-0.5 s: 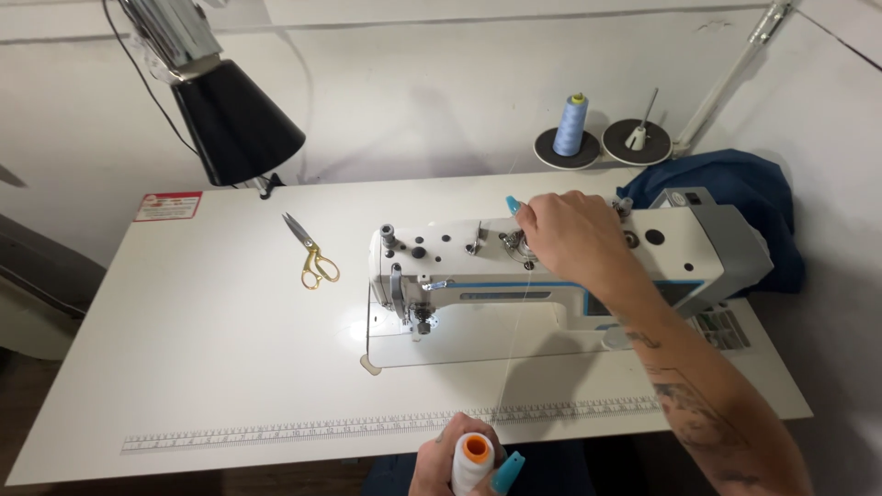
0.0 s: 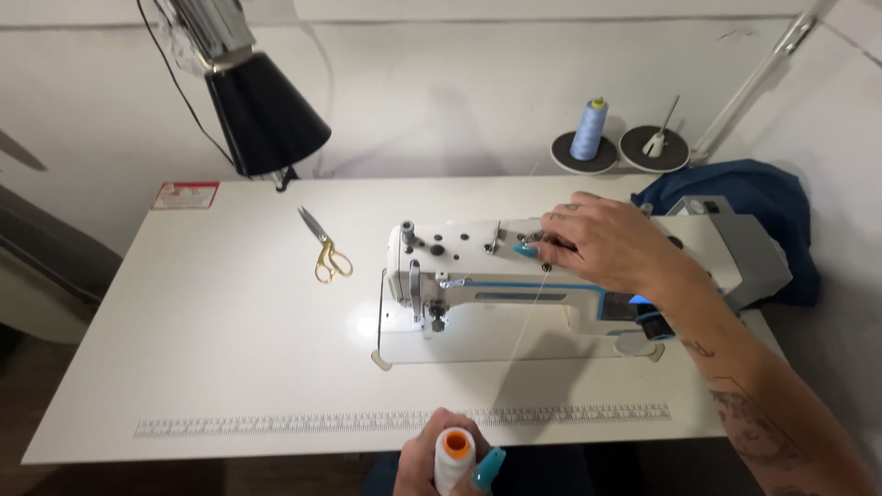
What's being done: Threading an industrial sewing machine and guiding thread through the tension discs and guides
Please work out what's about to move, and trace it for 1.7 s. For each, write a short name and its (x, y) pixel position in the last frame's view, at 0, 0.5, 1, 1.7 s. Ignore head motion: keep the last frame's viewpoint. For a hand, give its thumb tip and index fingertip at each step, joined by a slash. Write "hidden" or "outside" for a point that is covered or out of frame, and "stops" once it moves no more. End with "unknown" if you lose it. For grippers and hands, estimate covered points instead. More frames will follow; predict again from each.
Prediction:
white thread cone with orange core: (455, 459) (456, 455) (447, 456) (778, 390)
left hand: (493, 460)/(477, 440) (497, 454)/(478, 435) (455, 452)/(455, 448) (790, 413)/(790, 384)
right hand: (533, 252)/(563, 247) (650, 158)/(627, 197) (642, 472)/(637, 451) outside

